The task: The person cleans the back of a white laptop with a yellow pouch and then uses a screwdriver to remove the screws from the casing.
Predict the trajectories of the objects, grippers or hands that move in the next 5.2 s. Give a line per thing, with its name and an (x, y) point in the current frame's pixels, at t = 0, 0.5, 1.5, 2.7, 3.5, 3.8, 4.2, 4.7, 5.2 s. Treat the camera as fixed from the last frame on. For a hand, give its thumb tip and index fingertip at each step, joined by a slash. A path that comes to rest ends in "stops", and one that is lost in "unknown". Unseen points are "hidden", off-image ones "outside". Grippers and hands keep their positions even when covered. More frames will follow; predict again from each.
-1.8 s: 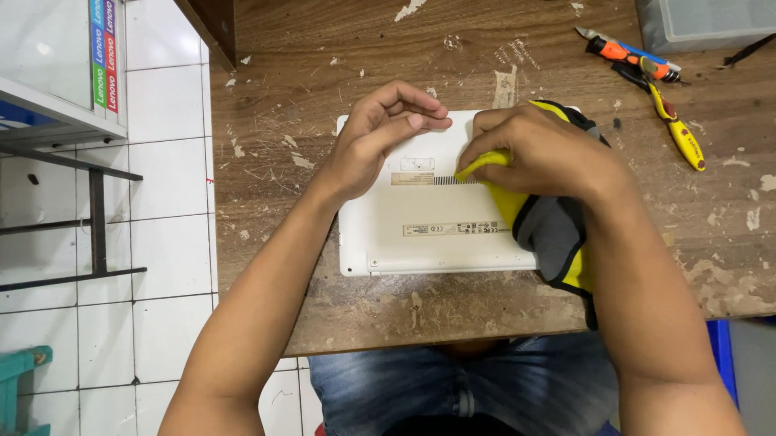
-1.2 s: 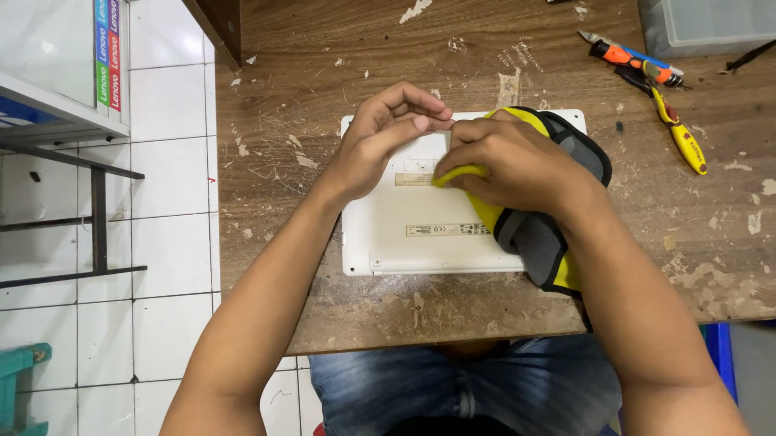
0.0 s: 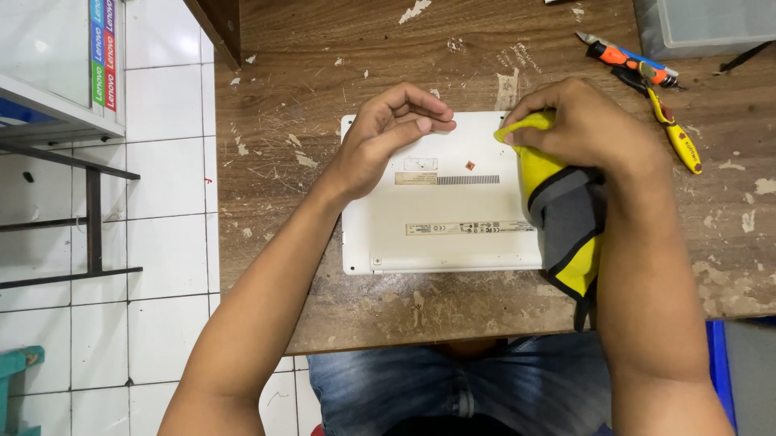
yellow and grey cloth pouch: (560, 197) (567, 198) (562, 198) (549, 199) (552, 195) (557, 195) (564, 201) (577, 198) (588, 200)
right hand: (509, 137)/(501, 130) (519, 138)/(510, 132) (522, 120)/(510, 107) (495, 140)/(480, 133) (486, 153)/(476, 144) (489, 155)/(479, 145) (506, 147)/(499, 136) (539, 131)/(536, 132) (558, 123)/(560, 131)

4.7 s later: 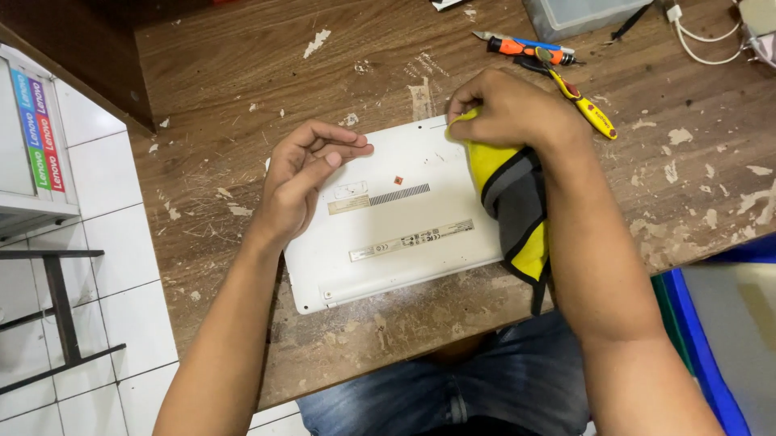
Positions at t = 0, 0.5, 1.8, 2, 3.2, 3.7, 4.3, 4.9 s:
yellow and grey cloth pouch: (509, 189) (519, 188) (485, 203) (482, 201) (447, 202) (456, 202) (444, 199) (454, 195)
left hand: (340, 157)/(352, 137) (342, 159)/(353, 138) (339, 157)/(355, 138) (335, 154)/(350, 133) (253, 113)/(296, 127) (262, 127)/(302, 133) (279, 130)/(309, 139) (287, 131)/(310, 136)
right hand: (457, 134)/(456, 135) (473, 122)/(478, 129) (417, 192)/(421, 183) (411, 180)/(415, 170) (381, 225)/(371, 222) (399, 152)/(396, 134) (378, 220)/(369, 212) (389, 166)/(376, 153)

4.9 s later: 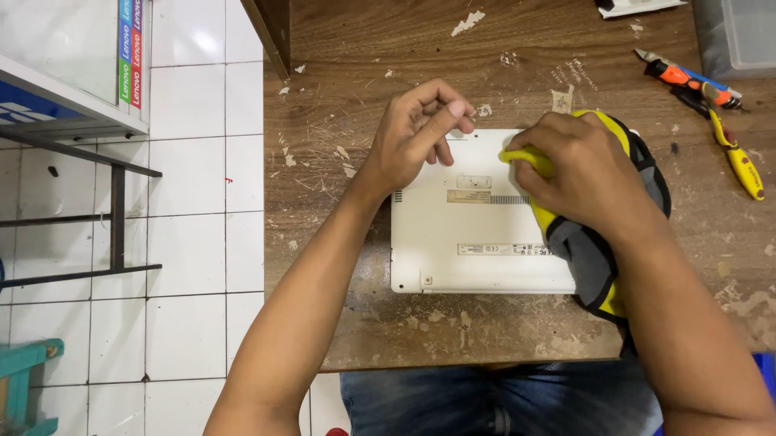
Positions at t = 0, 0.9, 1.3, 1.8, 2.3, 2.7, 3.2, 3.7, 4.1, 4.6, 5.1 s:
yellow and grey cloth pouch: (588, 214) (592, 218) (593, 219) (595, 217) (596, 217) (594, 218) (596, 218) (597, 218) (598, 218) stops
left hand: (459, 107)/(469, 117) (465, 119)/(474, 114) (466, 122)/(475, 115) (466, 126)/(475, 115) (470, 128)/(479, 117) stops
right hand: (521, 167)/(511, 150) (508, 180)/(502, 170) (503, 198)/(496, 188) (504, 181)/(497, 171) (506, 190)/(498, 184) (504, 187)/(497, 183) (506, 192)/(496, 184) (506, 194)/(494, 182) (509, 198)/(499, 188) (520, 215)/(506, 213) (523, 171)/(522, 160)

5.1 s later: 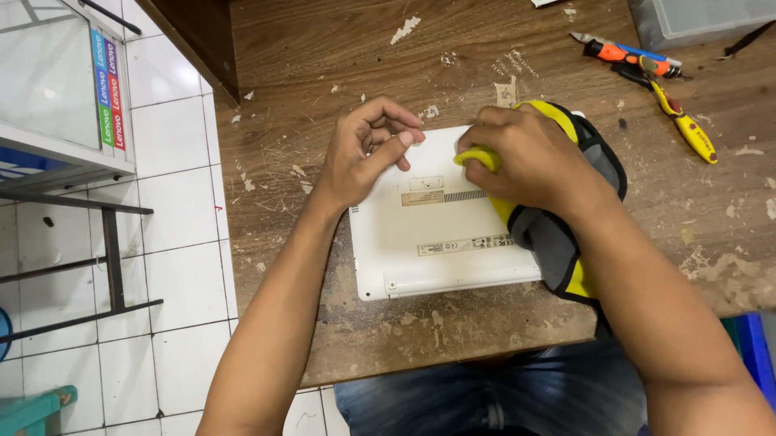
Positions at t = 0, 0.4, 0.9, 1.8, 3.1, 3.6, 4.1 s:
right hand: (472, 167)/(471, 156) (475, 211)/(464, 206) (468, 203)/(456, 194) (462, 192)/(454, 181) (468, 198)/(458, 192) (468, 200)/(459, 191) (470, 204)/(461, 199)

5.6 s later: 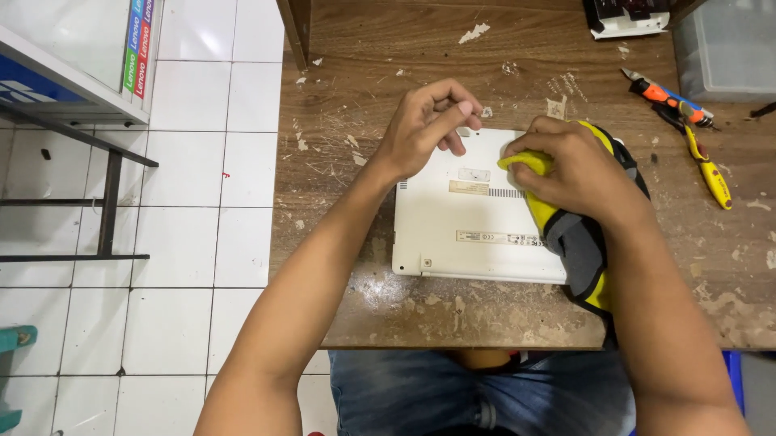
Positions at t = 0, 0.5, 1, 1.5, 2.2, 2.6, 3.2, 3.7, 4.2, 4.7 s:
yellow and grey cloth pouch: (580, 218) (571, 220) (543, 213) (506, 206) (531, 197) (537, 200) (538, 197) (538, 199) (520, 192) (499, 171)
left hand: (466, 107)/(476, 114) (464, 105)/(473, 118) (461, 105)/(465, 115) (454, 101)/(461, 109) (462, 96)/(475, 98) (458, 93)/(477, 101) (441, 82)/(461, 93) (429, 75)/(450, 86) (424, 73)/(448, 82) (408, 60)/(430, 75)
right hand: (516, 169)/(504, 157) (510, 170)/(495, 159) (467, 179)/(457, 168) (427, 188)/(412, 179) (455, 149)/(440, 135) (448, 186)/(434, 182) (459, 149)/(445, 143) (458, 150)/(444, 140) (443, 161)/(429, 155) (416, 129)/(428, 127)

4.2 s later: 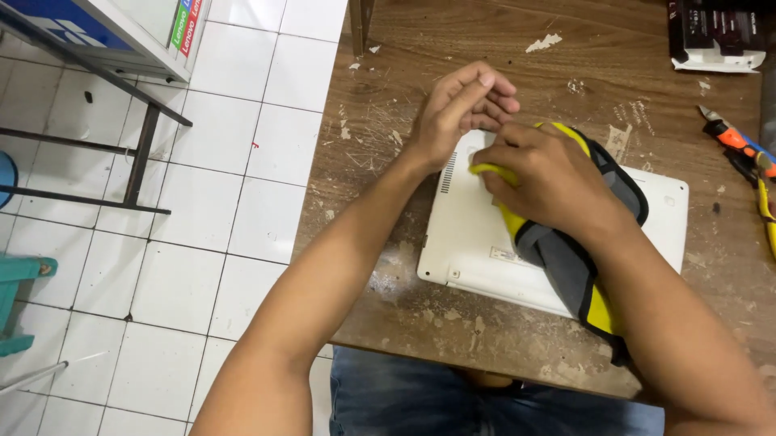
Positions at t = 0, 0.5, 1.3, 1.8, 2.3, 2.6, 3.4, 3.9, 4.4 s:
yellow and grey cloth pouch: (565, 222) (547, 195) (539, 213) (525, 189) (513, 201) (513, 207) (519, 206) (527, 212) (529, 206)
left hand: (490, 79)/(512, 93) (475, 63)/(494, 81) (491, 76)/(518, 75) (485, 62)/(512, 60) (486, 62)/(515, 60) (486, 61)/(516, 61) (490, 69)/(516, 66) (494, 74)/(517, 69) (493, 74)/(517, 68)
right hand: (488, 174)/(475, 165) (467, 135)/(479, 136) (466, 175)/(455, 167) (448, 155)/(454, 152) (427, 222)/(433, 211) (424, 230)/(441, 227) (424, 222)/(438, 214) (422, 209)/(447, 211) (446, 168)/(449, 170)

